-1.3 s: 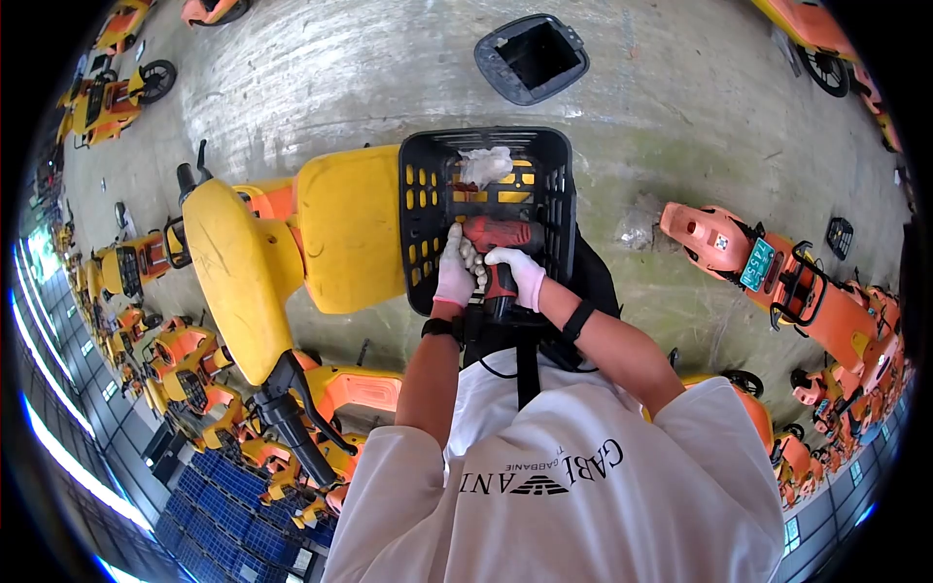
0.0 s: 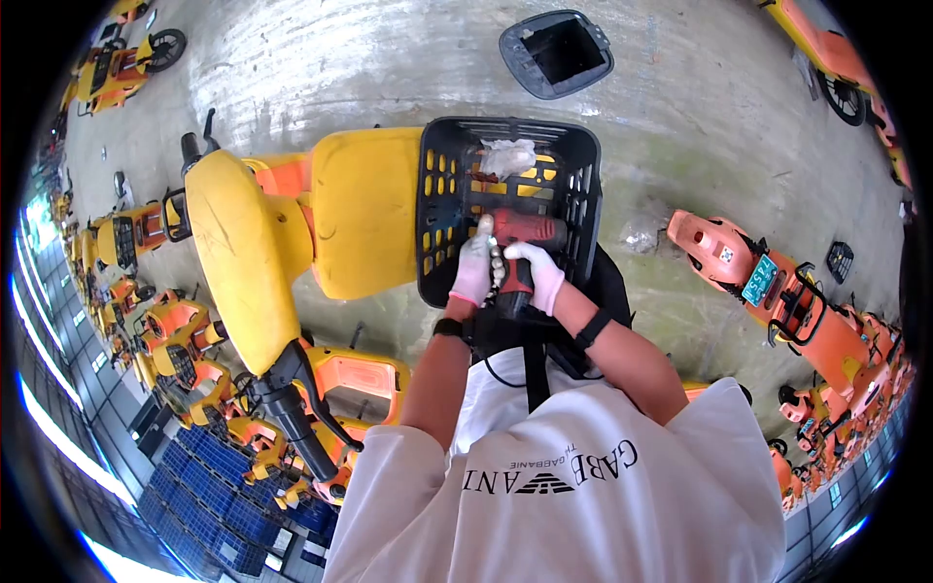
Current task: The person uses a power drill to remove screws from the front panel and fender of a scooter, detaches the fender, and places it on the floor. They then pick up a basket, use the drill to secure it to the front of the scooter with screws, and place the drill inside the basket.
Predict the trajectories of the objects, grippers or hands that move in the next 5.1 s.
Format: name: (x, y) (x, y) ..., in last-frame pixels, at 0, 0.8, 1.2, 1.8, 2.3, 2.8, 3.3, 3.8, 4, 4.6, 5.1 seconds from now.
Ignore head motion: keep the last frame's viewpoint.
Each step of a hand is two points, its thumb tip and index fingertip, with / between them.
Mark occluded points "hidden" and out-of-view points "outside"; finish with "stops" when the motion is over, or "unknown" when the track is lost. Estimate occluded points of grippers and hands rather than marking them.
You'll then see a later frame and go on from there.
left hand: (485, 215)/(490, 248) (489, 214)/(492, 234) (478, 216)/(480, 244) (479, 217)/(483, 239) (481, 218)/(489, 232) (476, 216)/(485, 234) (482, 213)/(487, 235) (479, 211)/(482, 240) (477, 210)/(481, 239) (478, 212)/(489, 234) (462, 221)/(478, 234)

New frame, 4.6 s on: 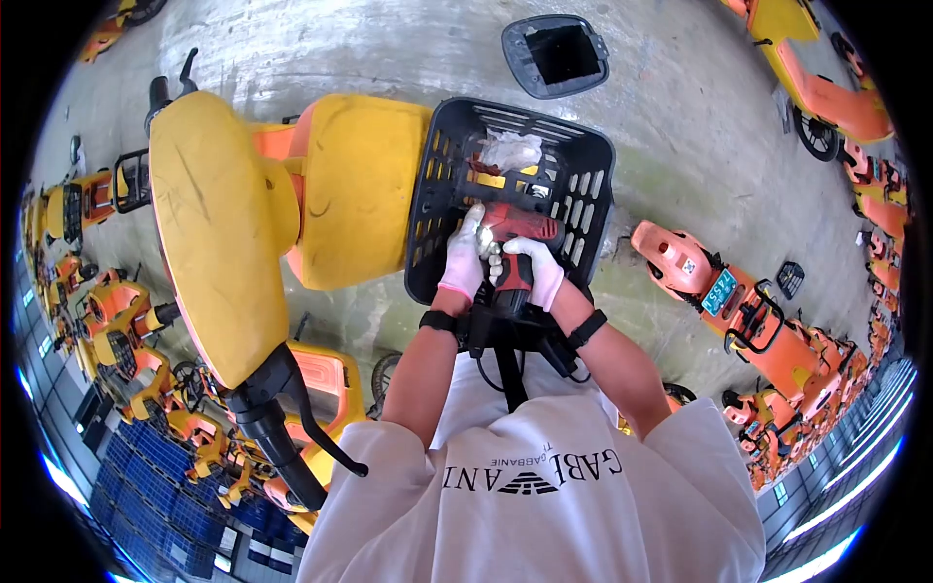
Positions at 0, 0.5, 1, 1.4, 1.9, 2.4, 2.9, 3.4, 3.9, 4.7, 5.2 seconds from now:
red and black power drill: (519, 240) (518, 240) (528, 241) (530, 245) (603, 262) (621, 255) (600, 278) (650, 255) (689, 210) (578, 310) (589, 330)
black plastic scooter basket: (510, 198) (510, 198) (516, 207) (502, 205) (498, 207) (505, 197) (486, 222) (553, 243) (651, 193) stops
left hand: (479, 204)/(487, 228) (453, 211)/(468, 227) (475, 209)/(471, 202) (447, 198)/(461, 217) (447, 196)/(460, 203) (447, 201)/(458, 211) (489, 258)/(493, 265) (515, 233)/(517, 249) (544, 72)/(556, 71) (559, 247)/(554, 244) (618, 256)/(617, 246)
right hand: (509, 244)/(494, 247) (506, 248)/(497, 248) (516, 245)/(510, 246) (519, 253)/(511, 253) (587, 276)/(582, 259) (614, 263)/(606, 244) (588, 289)/(585, 274) (645, 264)/(634, 250) (681, 209)/(676, 200) (573, 307)/(569, 305) (583, 327)/(583, 324)

